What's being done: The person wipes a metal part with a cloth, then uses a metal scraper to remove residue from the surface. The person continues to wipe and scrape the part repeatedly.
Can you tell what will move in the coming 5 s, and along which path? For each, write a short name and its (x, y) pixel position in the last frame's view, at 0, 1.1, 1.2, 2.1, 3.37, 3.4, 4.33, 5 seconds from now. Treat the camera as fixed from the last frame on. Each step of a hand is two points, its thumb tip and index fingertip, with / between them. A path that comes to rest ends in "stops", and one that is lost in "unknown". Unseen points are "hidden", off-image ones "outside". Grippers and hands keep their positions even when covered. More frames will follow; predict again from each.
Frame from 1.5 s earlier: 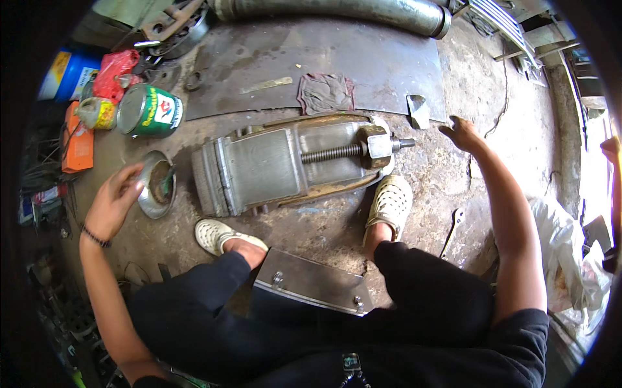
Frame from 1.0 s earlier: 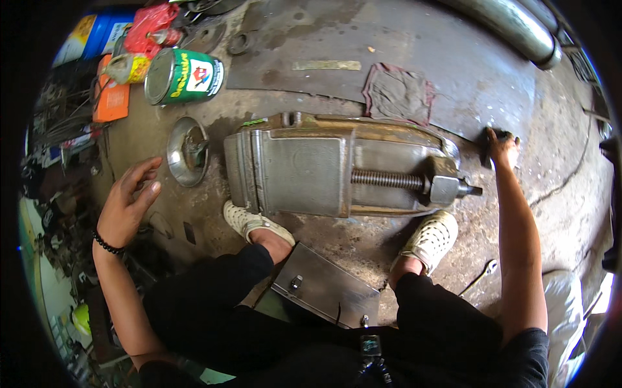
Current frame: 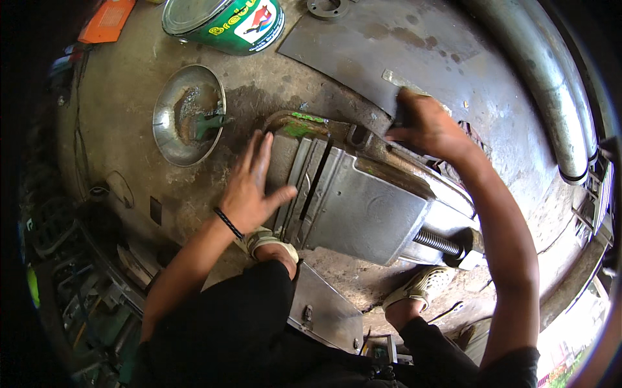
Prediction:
dark folded sandpaper piece: (403, 116) (368, 118) (368, 121) (370, 120) (372, 133) (373, 128) (372, 123) (370, 134)
left hand: (295, 192)/(265, 131) (306, 209)/(272, 139) (306, 210)/(272, 139) unknown
right hand: (388, 135)/(398, 106) (377, 136)/(372, 101) (374, 141)/(372, 108) (375, 138)/(379, 107) (373, 146)/(380, 121) (373, 146)/(379, 120) (373, 142)/(381, 119) (373, 152)/(377, 126)

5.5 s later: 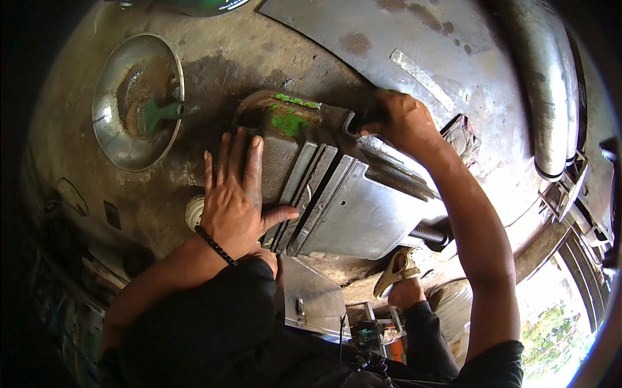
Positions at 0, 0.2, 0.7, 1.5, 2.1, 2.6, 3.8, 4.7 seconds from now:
right hand: (368, 130)/(376, 103) (366, 133)/(375, 102) (366, 133)/(379, 105) (364, 130)/(378, 104) (362, 134)/(373, 106) (362, 123)/(374, 92) (358, 125)/(371, 100) (356, 125)/(368, 97)

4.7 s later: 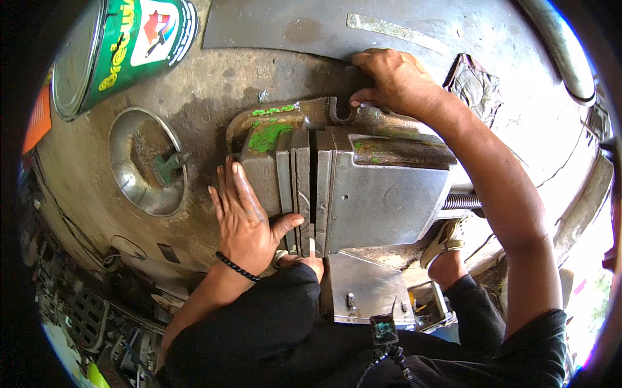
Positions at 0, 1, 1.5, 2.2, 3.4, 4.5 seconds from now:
dark folded sandpaper piece: (357, 81) (356, 92) (356, 89) (348, 103) (344, 92) (342, 95)

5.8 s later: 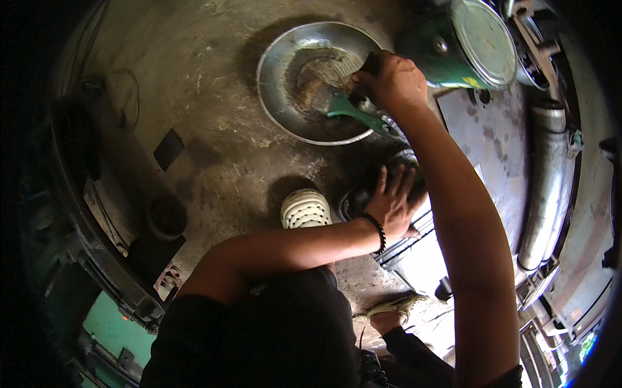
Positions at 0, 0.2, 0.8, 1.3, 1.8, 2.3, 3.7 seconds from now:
dark folded sandpaper piece: (367, 70) (356, 65) (375, 59) (558, 248) (493, 212) (450, 182) (432, 177)
left hand: (417, 235)/(426, 184) (420, 237)/(431, 193) (423, 236)/(435, 191) (415, 215)/(415, 163) (424, 183)/(403, 139) (391, 201)/(384, 178) (391, 203)/(379, 179)
right hand: (354, 76)/(381, 66) (341, 72)/(369, 57) (361, 67)/(386, 55) (563, 229)/(558, 236) (493, 202)/(497, 194) (441, 189)/(452, 172) (429, 187)/(437, 172)

